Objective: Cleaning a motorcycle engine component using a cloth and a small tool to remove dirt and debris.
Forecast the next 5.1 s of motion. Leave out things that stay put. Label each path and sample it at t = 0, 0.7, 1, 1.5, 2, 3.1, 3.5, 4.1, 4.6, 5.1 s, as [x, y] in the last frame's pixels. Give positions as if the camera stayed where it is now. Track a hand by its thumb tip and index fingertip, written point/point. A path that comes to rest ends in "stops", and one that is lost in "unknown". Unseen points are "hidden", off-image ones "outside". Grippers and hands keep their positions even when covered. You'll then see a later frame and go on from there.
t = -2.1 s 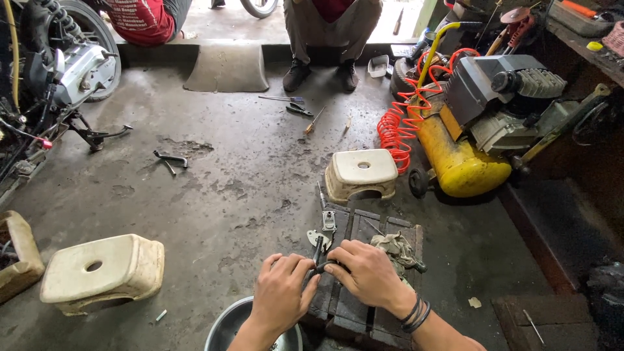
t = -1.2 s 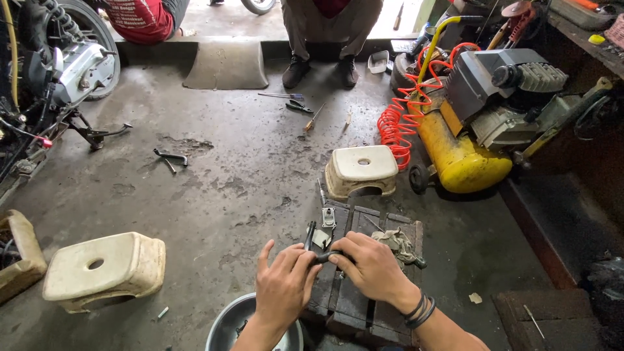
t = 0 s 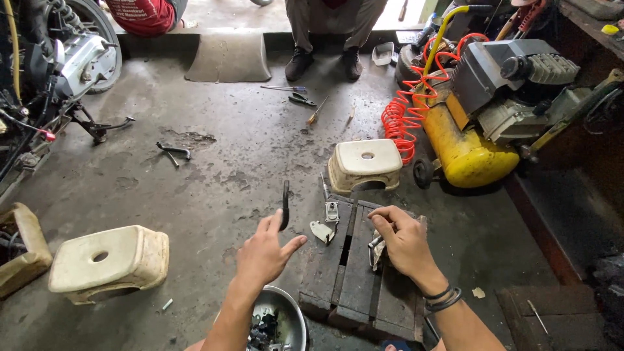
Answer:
curved black rubber hose: [285, 208] [272, 224] [284, 230] stops
metal engine cover with bent pipe: [376, 251] [379, 248] [364, 245] [360, 232] [354, 242] stops
round metal bowl of parts: [265, 326] [265, 326] [265, 326] [265, 326] [265, 326] [257, 344] [257, 340] [261, 340] [260, 338] [251, 302]
left hand: [305, 238]/[280, 213] [301, 232]/[303, 215] [283, 260]/[278, 236] [222, 299]/[225, 278] outside/[174, 332] outside outside outside outside [238, 343]/[222, 347]
right hand: [375, 215]/[369, 216] [384, 217]/[381, 221] [369, 237]/[358, 226] [359, 233]/[359, 226] [348, 231]/[351, 219] [298, 342]/[297, 334] [272, 326]/[275, 324] [280, 316]/[282, 319] [277, 316]/[278, 317] [288, 304]/[268, 296]

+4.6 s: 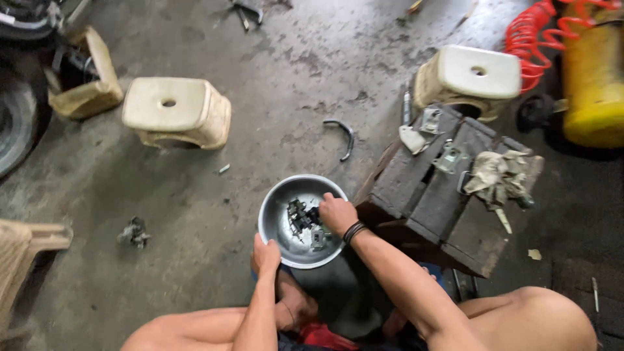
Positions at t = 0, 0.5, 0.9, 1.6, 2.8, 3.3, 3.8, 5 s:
metal engine cover with bent pipe: [449, 158] [449, 158] [449, 158] [443, 143] [523, 148] [529, 161] [518, 160] [500, 143]
round metal bowl of parts: [303, 221] [302, 188] [323, 174] stops
small metal rod tool: hidden [367, 193] [532, 162] [535, 150] [572, 165] [588, 164] [580, 164] [554, 168]
left hand: [269, 240]/[261, 233] [284, 219]/[269, 218] [297, 185]/[279, 179] [453, 164]/[451, 149] [529, 153]/[532, 128] [528, 171]/[534, 142] [519, 167]/[525, 144] [511, 146]/[505, 133]
right hand: [325, 208]/[326, 210] [384, 195]/[361, 180] [560, 135]/[551, 122] [531, 154]/[546, 143] [568, 160]/[554, 153] [579, 154]/[557, 156] [570, 153]/[548, 159] [545, 164]/[550, 139]

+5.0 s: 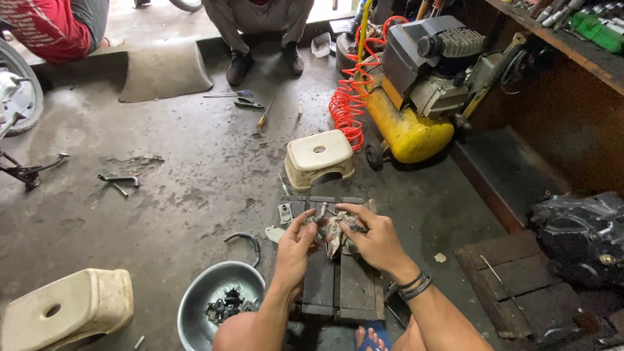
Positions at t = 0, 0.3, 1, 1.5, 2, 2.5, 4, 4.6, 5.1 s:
metal engine cover with bent pipe: [315, 220] [315, 221] [286, 232] [172, 302] [206, 313] [227, 304] [244, 309] [240, 303] [269, 293]
small metal rod tool: [349, 224] [344, 237] [336, 224] [297, 264] [257, 304] [255, 303] [268, 282] [274, 273] [312, 272]
left hand: [315, 223]/[316, 211] [315, 225]/[314, 210] [285, 234]/[288, 223] [170, 308]/[171, 290] [217, 326]/[204, 299] [227, 317]/[225, 288] [243, 315]/[234, 296] [247, 312]/[234, 288] [280, 305]/[257, 273]
right hand: [342, 225]/[336, 206] [335, 233]/[324, 215] [327, 223]/[323, 212] [282, 350]/[258, 327] [272, 300]/[250, 289] [254, 305]/[240, 283] [262, 294]/[255, 278] [268, 277]/[263, 261] [325, 277]/[314, 264]

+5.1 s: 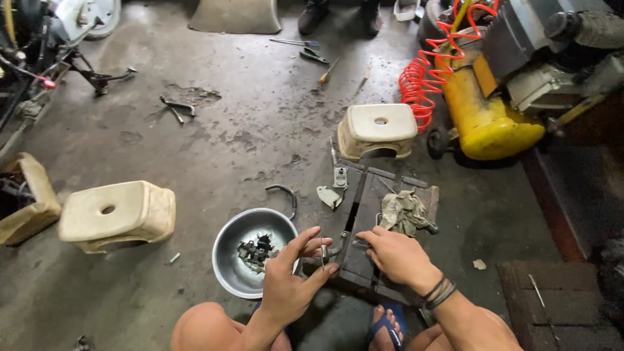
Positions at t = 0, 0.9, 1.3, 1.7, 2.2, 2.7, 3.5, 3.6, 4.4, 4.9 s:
metal engine cover with bent pipe: [326, 251] [338, 244] [332, 236] [341, 245] [352, 251] [345, 253] [314, 236] [322, 238] [359, 243] [336, 240]
dirty grey cloth rag: [404, 213] [405, 207] [408, 203] [361, 262] [367, 259] [356, 273] [394, 207] [381, 221] [379, 232] [364, 261]
left hand: [334, 266]/[317, 228] [332, 242]/[339, 218] [336, 247]/[331, 215] [350, 257]/[345, 227] [355, 259]/[352, 241] [354, 260]/[353, 247] [310, 227]/[314, 235] [318, 229]/[323, 240] [352, 243]/[355, 246] [325, 237]/[331, 240]
right hand: [369, 251]/[359, 236] [404, 206]/[407, 201] [434, 202]/[436, 193] [359, 237]/[356, 236] [364, 227]/[361, 237] [376, 243]/[368, 239] [427, 221]/[431, 196] [399, 236]/[405, 213] [390, 217]/[388, 209] [355, 248]/[354, 239]

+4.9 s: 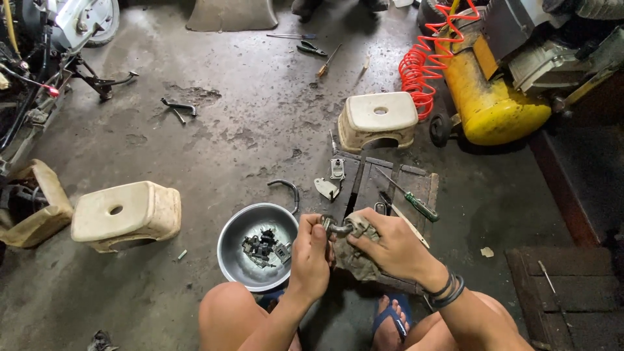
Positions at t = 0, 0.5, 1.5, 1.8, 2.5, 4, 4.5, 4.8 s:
metal engine cover with bent pipe: [331, 229] [342, 237] [382, 234] [372, 251] [358, 232] [350, 206] [353, 196] [354, 202]
dirty grey cloth rag: [358, 249] [363, 265] [371, 258] [366, 241] [365, 254] [364, 234] [368, 226] [371, 229]
left hand: [319, 226]/[327, 230] [332, 254]/[333, 239] [343, 245]/[347, 241] [332, 243]/[346, 229] [333, 240]/[333, 248] [337, 229]/[338, 235] [349, 231]/[347, 231] [352, 242]/[352, 237]
right hand: [350, 236]/[350, 228] [363, 228]/[362, 240] [408, 220]/[394, 218] [401, 236]/[385, 228] [392, 224]/[380, 216] [380, 205]/[370, 195] [382, 201]/[374, 192] [384, 206]/[377, 197]

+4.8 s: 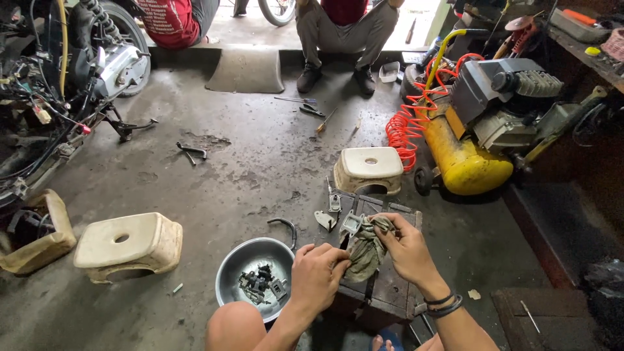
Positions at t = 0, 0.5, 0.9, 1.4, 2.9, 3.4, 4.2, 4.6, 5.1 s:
metal engine cover with bent pipe: [351, 225] [409, 197] [416, 199] [405, 206] [362, 251] [349, 252] [353, 262] [352, 260] [340, 273]
dirty grey cloth rag: [366, 249] [408, 227] [417, 226] [410, 232] [370, 286] [362, 282] [368, 292] [368, 295] [348, 280]
left hand: [349, 261]/[350, 257] [322, 251]/[327, 238] [335, 263]/[322, 254] [326, 266]/[318, 259] [354, 284]/[355, 256] [345, 270]/[341, 249] [356, 287]/[352, 258] [359, 289]/[350, 261] [340, 253]/[337, 259]
right hand: [377, 227]/[370, 221] [435, 209]/[435, 202] [444, 208]/[442, 202] [432, 212]/[431, 207] [367, 240]/[355, 240] [374, 235]/[355, 238] [367, 240]/[362, 243] [368, 240]/[363, 244] [346, 259]/[351, 255]

